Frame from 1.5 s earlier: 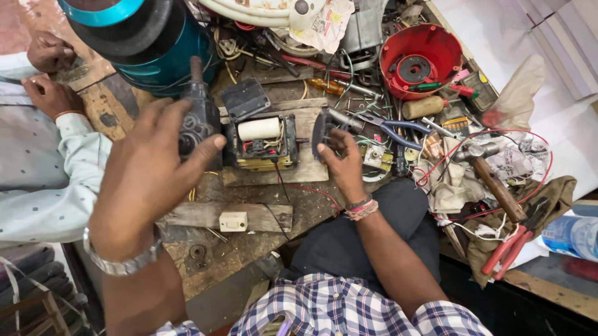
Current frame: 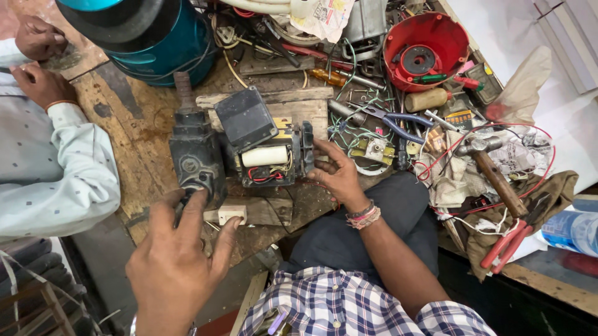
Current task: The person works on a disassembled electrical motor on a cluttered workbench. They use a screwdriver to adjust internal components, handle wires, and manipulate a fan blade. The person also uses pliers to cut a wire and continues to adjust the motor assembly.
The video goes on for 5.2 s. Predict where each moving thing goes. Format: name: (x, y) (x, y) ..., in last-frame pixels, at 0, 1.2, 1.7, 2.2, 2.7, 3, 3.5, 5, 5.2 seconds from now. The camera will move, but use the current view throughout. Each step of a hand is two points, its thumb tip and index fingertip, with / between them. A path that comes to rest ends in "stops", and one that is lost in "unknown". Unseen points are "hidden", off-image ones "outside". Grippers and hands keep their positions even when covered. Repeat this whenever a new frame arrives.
black plastic fan blade: (306, 149) (306, 148) (308, 148) (307, 148) (304, 147) (303, 147) (303, 147) (326, 142) (326, 142)
left hand: (233, 224)/(202, 191) (231, 219)/(201, 188) (233, 220)/(203, 191) (233, 222)/(202, 193) (229, 221)/(200, 192) (230, 221)/(200, 192) (227, 220)/(198, 191) (228, 216)/(200, 186) (231, 208)/(203, 179)
right hand: (308, 175)/(314, 141) (308, 176)/(317, 144) (308, 173)/(315, 145) (307, 173)/(315, 145) (306, 173)/(315, 144) (305, 174)/(318, 140) (305, 173)/(318, 139) (323, 165)/(335, 136) (329, 160)/(336, 136)

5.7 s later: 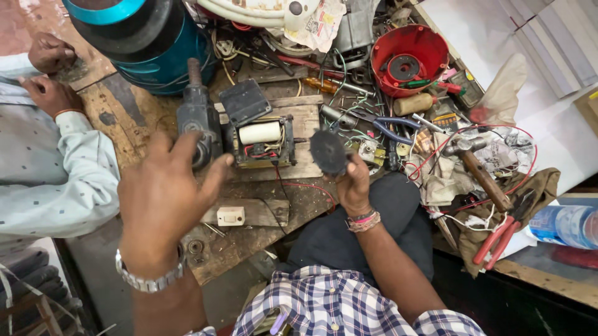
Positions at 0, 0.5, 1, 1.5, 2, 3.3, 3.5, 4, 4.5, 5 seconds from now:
electric motor pump assembly: (235, 137) (234, 133) (234, 147) (236, 156) (235, 157) (234, 153) (234, 146) (236, 130) stops
black plastic fan blade: (328, 152) (324, 151) (309, 149) (303, 151) (303, 152) (311, 149) (322, 147) (322, 143) (311, 172) (308, 171)
left hand: (227, 161)/(197, 139) (221, 138)/(192, 118) (229, 190)/(197, 165) (233, 216)/(203, 187) (232, 217)/(201, 188) (232, 208)/(203, 180) (231, 188)/(201, 165) (218, 136)/(189, 117) (206, 127)/(176, 113) (188, 121)/(168, 112)
right hand: (352, 164)/(338, 149) (349, 162)/(333, 149) (309, 172)/(316, 147) (306, 177)/(311, 146) (305, 179)/(311, 147) (310, 175)/(319, 145) (320, 168)/(332, 142) (321, 166)/(333, 143) (312, 196)/(321, 170) (311, 194)/(309, 179)

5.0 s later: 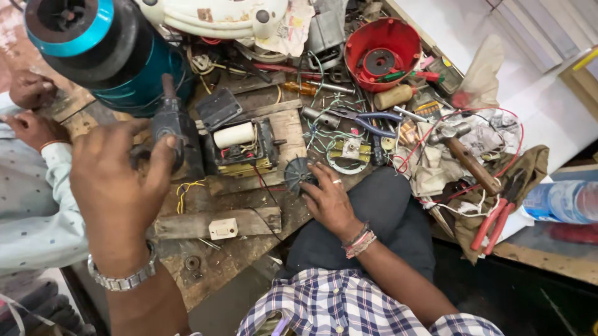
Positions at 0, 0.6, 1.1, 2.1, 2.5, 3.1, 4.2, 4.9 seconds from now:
left hand: (167, 140)/(145, 134) (150, 142)/(122, 120) (88, 143)/(109, 125) (201, 252)/(201, 247) (202, 235)/(201, 227) (220, 239)/(216, 236) (241, 218)/(233, 226) (125, 167)/(118, 163)
right hand: (305, 197)/(301, 182) (298, 214)/(308, 186) (304, 199)/(301, 178) (319, 188)/(316, 178) (319, 187)/(315, 178) (311, 195)/(308, 186) (301, 215)/(291, 210) (304, 196)/(304, 166)

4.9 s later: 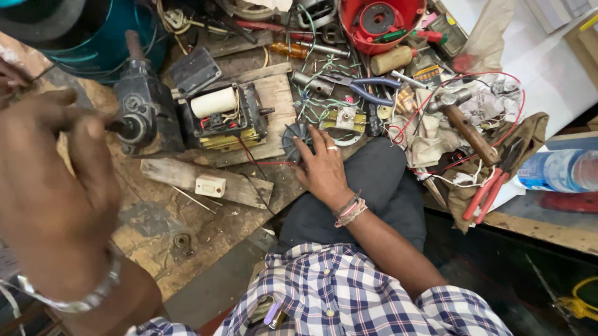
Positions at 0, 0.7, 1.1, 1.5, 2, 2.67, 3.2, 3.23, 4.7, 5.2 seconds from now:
black plastic fan blade: (297, 142) (283, 161) (288, 163) stops
metal part with white ring and green wires: (344, 120) (344, 120) (344, 120) (344, 120) (344, 120) (377, 103) (338, 132) (338, 132) (345, 133) (345, 133)
small thin metal pin: hidden (159, 128) (176, 137) (176, 139) (180, 137) (173, 139) (156, 140) (157, 141) hidden (182, 137)
crumpled white printed paper: (491, 101) (491, 101) (491, 101) (491, 101) (491, 101) (491, 101) (491, 101) (491, 101) (470, 95) (496, 86)
left hand: (91, 143)/(82, 138) (146, 124)/(138, 122) (167, 137)/(149, 132) (162, 143)/(150, 138) (168, 140)/(153, 138) (163, 141)/(145, 136) (147, 139)/(140, 136) (145, 140)/(138, 138) (146, 148)/(131, 146) (172, 140)/(159, 138)
right hand: (295, 168)/(295, 137) (288, 187)/(284, 168) (430, 72)/(433, 62) (407, 89)/(409, 83) (350, 138)/(355, 103) (378, 102)/(392, 75) (327, 146)/(328, 132) (329, 146)/(328, 134) (430, 128)/(424, 119) (359, 130)/(362, 121)

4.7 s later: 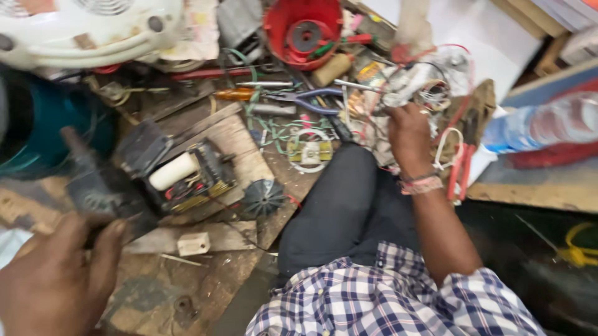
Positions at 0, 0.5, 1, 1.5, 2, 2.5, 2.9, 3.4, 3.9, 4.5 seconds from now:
red plastic housing: (303, 32) (303, 32) (303, 32) (309, 28) outside outside outside (396, 40) stops
small thin metal pin: hidden (148, 211) (150, 207) (147, 206) (144, 215) (143, 215) (139, 217) (139, 217) (142, 223) (140, 235)
crumpled white printed paper: (416, 82) (433, 73) stops
left hand: (116, 230)/(100, 233) (137, 218)/(123, 220) (141, 216)/(126, 217) (139, 214)/(120, 219) (135, 224)/(116, 223) (131, 226)/(114, 223) (128, 230)/(111, 224) (128, 230)/(111, 224) (132, 236)/(115, 230) (125, 248)/(111, 244)
right hand: (393, 117)/(384, 111) (326, 141)/(325, 132) (344, 46)/(357, 31) (345, 32)/(342, 30) outside outside outside (439, 60)/(452, 54) (326, 68)/(323, 57) (314, 120)/(310, 113)

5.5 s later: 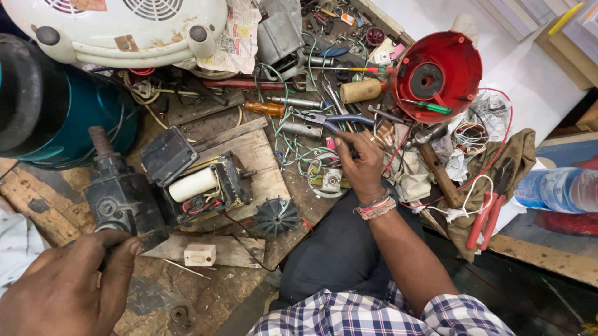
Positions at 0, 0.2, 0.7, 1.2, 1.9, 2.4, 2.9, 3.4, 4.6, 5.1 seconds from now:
small thin metal pin: (146, 237) (147, 234) (157, 237) (154, 240) (153, 236) (151, 244) (150, 257) (154, 249) (146, 213) (146, 217)
left hand: (132, 252)/(119, 240) (134, 248)/(118, 244) (142, 243)/(115, 258) (138, 247)/(120, 253) (139, 242)/(120, 252) (134, 252)/(119, 259) (131, 260)/(118, 262) (135, 256)/(126, 259) (133, 213)/(109, 224) (133, 217)/(114, 224)
right hand: (338, 138)/(340, 132) (337, 138)/(339, 133) (323, 118)/(324, 110) (301, 94)/(300, 96) (319, 92)/(320, 90) (353, 21)/(353, 17) (349, 28)/(353, 21) (354, 15)/(355, 13) (288, 170)/(285, 157) (284, 168)/(286, 161)

